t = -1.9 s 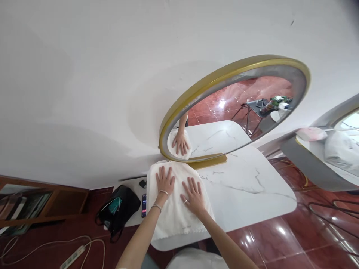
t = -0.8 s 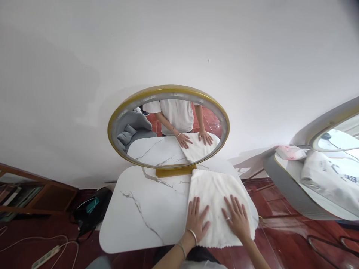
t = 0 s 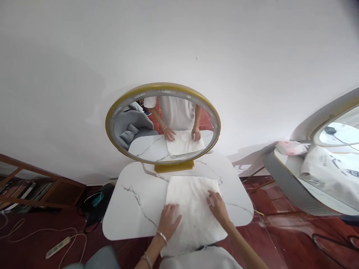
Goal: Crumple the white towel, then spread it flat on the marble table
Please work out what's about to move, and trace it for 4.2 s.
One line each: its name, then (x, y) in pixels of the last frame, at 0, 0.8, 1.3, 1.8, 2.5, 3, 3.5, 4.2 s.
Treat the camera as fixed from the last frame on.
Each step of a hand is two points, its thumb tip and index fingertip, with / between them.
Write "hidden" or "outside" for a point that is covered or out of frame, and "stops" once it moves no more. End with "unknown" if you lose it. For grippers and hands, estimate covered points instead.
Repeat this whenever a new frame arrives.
white towel: (192, 214) (193, 215) (192, 212) (193, 212) (193, 153) (180, 118) (160, 116) (186, 130)
left hand: (178, 214)/(179, 205) (177, 187)/(176, 191) (169, 183)/(167, 186) (169, 184)/(164, 186) (157, 134)/(159, 133) (180, 98)/(181, 84) (135, 98)/(131, 88) (201, 132)/(212, 127)
right hand: (209, 198)/(206, 191) (185, 189)/(183, 185) (211, 182)/(220, 190) (222, 189)/(222, 190) (235, 133)/(234, 134) (205, 110)/(207, 97) (165, 99)/(161, 85) unknown

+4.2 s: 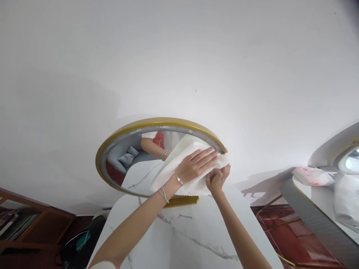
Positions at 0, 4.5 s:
white towel: (188, 163) (157, 198)
left hand: (206, 165)/(218, 161) (142, 196)/(145, 198)

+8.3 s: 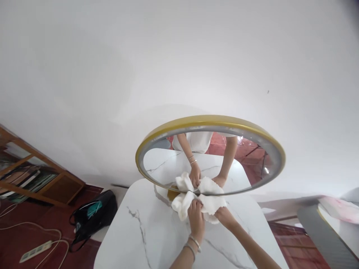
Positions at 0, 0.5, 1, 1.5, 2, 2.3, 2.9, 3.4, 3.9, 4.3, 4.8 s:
white towel: (200, 205) (189, 214) (187, 231) (188, 234) (188, 237) (191, 238) (205, 247) outside outside outside (243, 252)
left hand: (199, 213)/(203, 206) (184, 226)/(190, 221) (186, 240)/(186, 235) (185, 240)/(188, 229) (170, 226)/(171, 225) (166, 234)/(166, 235) (161, 244)/(157, 246) (194, 252)/(184, 240) (219, 225)/(219, 215) (233, 241)/(231, 225) (232, 215)/(231, 202)

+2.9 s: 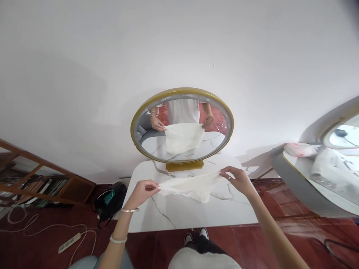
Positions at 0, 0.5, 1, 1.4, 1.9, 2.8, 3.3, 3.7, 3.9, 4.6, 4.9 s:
white towel: (191, 185) (215, 191) (238, 208) (227, 204) (227, 193) (221, 186) (219, 179) (227, 179) (231, 183) (232, 202) (231, 193)
left hand: (161, 188)/(159, 192) (178, 179)/(173, 177) (201, 172)/(201, 167) (219, 188)/(218, 178) (218, 172)/(217, 163) (210, 168)/(205, 161) (210, 161)/(204, 157) (219, 161)/(214, 154) (224, 165)/(220, 157) (235, 221)/(230, 203) (232, 202)/(228, 187)
right hand: (221, 173)/(221, 174) (262, 177)/(259, 171) (260, 166)/(256, 164) (233, 187)/(230, 179) (224, 173)/(223, 164) (218, 170)/(216, 161) (217, 163)/(214, 156) (227, 161)/(223, 155) (232, 169)/(230, 161) (234, 209)/(232, 192) (232, 188)/(230, 176)

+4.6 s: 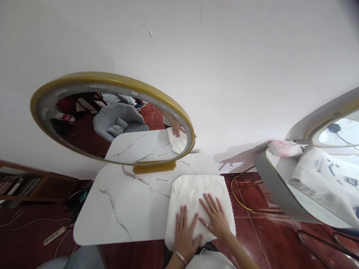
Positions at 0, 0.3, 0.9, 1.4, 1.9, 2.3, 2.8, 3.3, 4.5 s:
white towel: (199, 209) (200, 199) (174, 209) (146, 212) (153, 199) (149, 198) (157, 199) (146, 205) (152, 205)
left hand: (199, 230)/(197, 211) (200, 209)/(198, 193) (173, 222)/(172, 206) (134, 186)/(132, 184) (145, 180)/(150, 171) (146, 183)/(144, 172) (157, 182)/(155, 170) (147, 188)/(146, 176) (150, 237)/(153, 218)
right hand: (200, 217)/(200, 200) (202, 193)/(201, 180) (180, 194)/(181, 182) (154, 195)/(153, 187) (168, 186)/(167, 176) (152, 183)/(153, 172) (165, 179)/(162, 173) (150, 190)/(151, 178) (156, 226)/(156, 211)

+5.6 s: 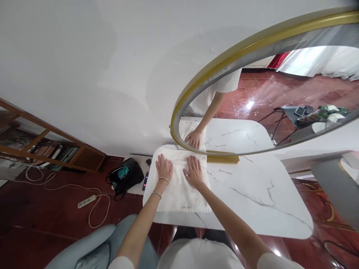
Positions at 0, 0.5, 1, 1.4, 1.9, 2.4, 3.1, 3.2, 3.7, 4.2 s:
white towel: (178, 181) (174, 171) (173, 168) (171, 195) (178, 201) (171, 185) (178, 189) (180, 188) (182, 187) (204, 201)
left hand: (171, 164)/(170, 162) (170, 148)/(168, 143) (165, 149)/(163, 144) (156, 178)/(155, 171) (169, 197)/(167, 185) (162, 177)/(160, 168) (171, 182)/(169, 172) (174, 180)/(173, 170) (176, 180)/(175, 170) (211, 217)/(209, 198)
right hand: (184, 169)/(187, 157) (180, 154)/(182, 148) (179, 149)/(179, 146) (166, 178)/(165, 167) (181, 187)/(177, 176) (173, 168)/(173, 160) (180, 174)/(181, 164) (181, 173)/(183, 164) (182, 172)/(183, 164) (213, 187)/(213, 181)

